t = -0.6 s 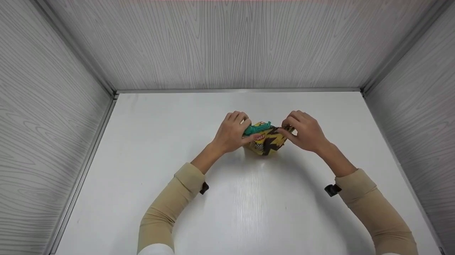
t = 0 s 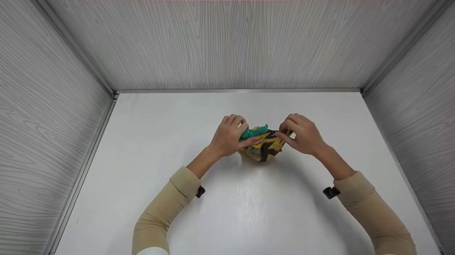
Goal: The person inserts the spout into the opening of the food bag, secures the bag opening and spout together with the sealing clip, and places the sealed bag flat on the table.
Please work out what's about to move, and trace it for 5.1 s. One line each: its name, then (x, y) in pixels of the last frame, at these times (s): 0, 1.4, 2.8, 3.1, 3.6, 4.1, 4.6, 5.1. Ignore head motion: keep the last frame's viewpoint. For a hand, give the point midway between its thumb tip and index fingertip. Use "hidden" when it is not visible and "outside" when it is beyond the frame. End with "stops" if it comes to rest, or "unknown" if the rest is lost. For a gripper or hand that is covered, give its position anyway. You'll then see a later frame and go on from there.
yellow and black chip bag with teal spout clip: (262, 145) (254, 153) (253, 148) (253, 147) (253, 145) (252, 144) (252, 142) (252, 140)
left hand: (248, 131) (239, 137) (234, 132) (234, 129) (233, 128) (233, 127) stops
right hand: (276, 128) (268, 135) (268, 131) (268, 131) (267, 130) (267, 129) (267, 126) (266, 123)

